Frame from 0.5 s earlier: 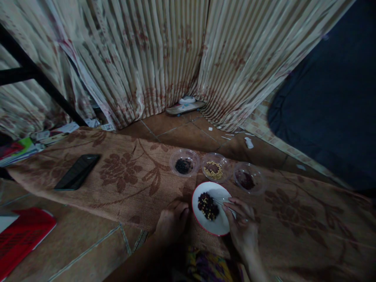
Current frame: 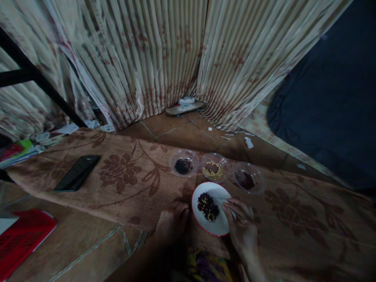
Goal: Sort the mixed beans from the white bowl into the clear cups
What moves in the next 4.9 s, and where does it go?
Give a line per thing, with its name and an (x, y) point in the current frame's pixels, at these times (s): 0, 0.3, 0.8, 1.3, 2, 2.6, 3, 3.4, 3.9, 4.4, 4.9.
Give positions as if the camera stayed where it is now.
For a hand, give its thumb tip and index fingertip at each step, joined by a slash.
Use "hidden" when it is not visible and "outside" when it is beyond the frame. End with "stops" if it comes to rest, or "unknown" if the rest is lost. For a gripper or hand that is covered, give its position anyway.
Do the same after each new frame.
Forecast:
metal tweezers: (228, 208) (252, 207) (275, 206) (237, 214) (230, 210) (229, 210) (235, 206) (281, 193) (252, 220) (223, 216) (229, 220)
left hand: (186, 210)/(189, 213) (186, 210)/(189, 213) (186, 210)/(190, 212) (186, 210)/(189, 213) (186, 210)/(189, 214) (187, 210)/(189, 214) (186, 210)/(189, 213) (186, 209)/(189, 212) (189, 211)/(191, 206) (197, 208)/(193, 196) (195, 199)/(195, 193)
right hand: (225, 209)/(224, 206) (243, 204)/(242, 201) (262, 201)/(262, 200) (232, 213)/(230, 211) (225, 209)/(224, 210) (223, 209)/(224, 210) (231, 208)/(230, 208) (272, 188)/(272, 189) (247, 216)/(248, 213) (219, 216)/(215, 212) (226, 220)/(222, 218)

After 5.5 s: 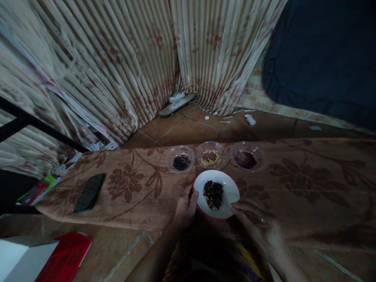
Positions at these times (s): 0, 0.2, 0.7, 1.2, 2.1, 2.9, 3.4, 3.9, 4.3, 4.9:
metal tweezers: (241, 210) (243, 198) (241, 199) (241, 200) (242, 200) (242, 200) (239, 208) (241, 207) (239, 201) (237, 201)
right hand: (235, 209)/(232, 207) (240, 202)/(236, 198) (237, 200)/(235, 197) (237, 200)/(235, 198) (238, 200)/(236, 199) (239, 201)/(238, 200) (235, 209)/(233, 210) (237, 208)/(236, 209) (237, 203)/(236, 203) (233, 202)/(233, 199)

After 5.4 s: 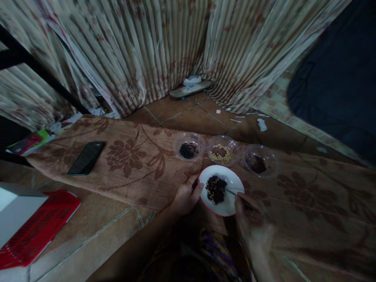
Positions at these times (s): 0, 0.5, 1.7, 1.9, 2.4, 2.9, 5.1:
metal tweezers: (241, 199) (239, 200) (242, 204) (245, 202) (300, 183) (257, 207) hidden
right hand: (238, 199)/(238, 196) (235, 199)/(235, 196) (237, 204)/(236, 200) (242, 202)/(241, 200) (290, 176)/(289, 176) (249, 205)/(248, 203) unknown

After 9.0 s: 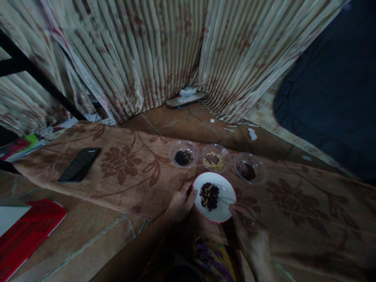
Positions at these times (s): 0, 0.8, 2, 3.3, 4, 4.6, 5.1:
metal tweezers: (236, 209) (233, 208) (238, 208) (238, 209) (236, 209) (236, 209) (290, 189)
right hand: (233, 211)/(230, 209) (230, 209)/(228, 208) (235, 211)/(232, 209) (235, 211)/(233, 210) (232, 210)/(230, 210) (233, 211)/(230, 209) (280, 184)/(278, 185)

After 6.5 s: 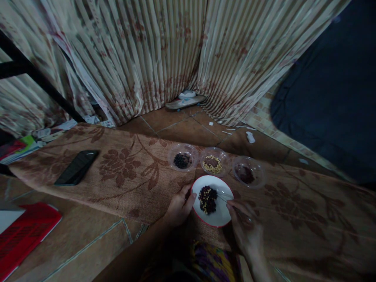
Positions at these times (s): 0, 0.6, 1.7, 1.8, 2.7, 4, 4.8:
metal tweezers: (234, 207) (237, 199) (239, 209) (238, 208) (235, 208) (236, 208) (233, 207)
right hand: (229, 207)/(227, 206) (232, 199)/(231, 199) (235, 210)/(234, 208) (233, 209)/(232, 208) (231, 210)/(230, 208) (232, 209)/(230, 207) (230, 208)/(227, 205)

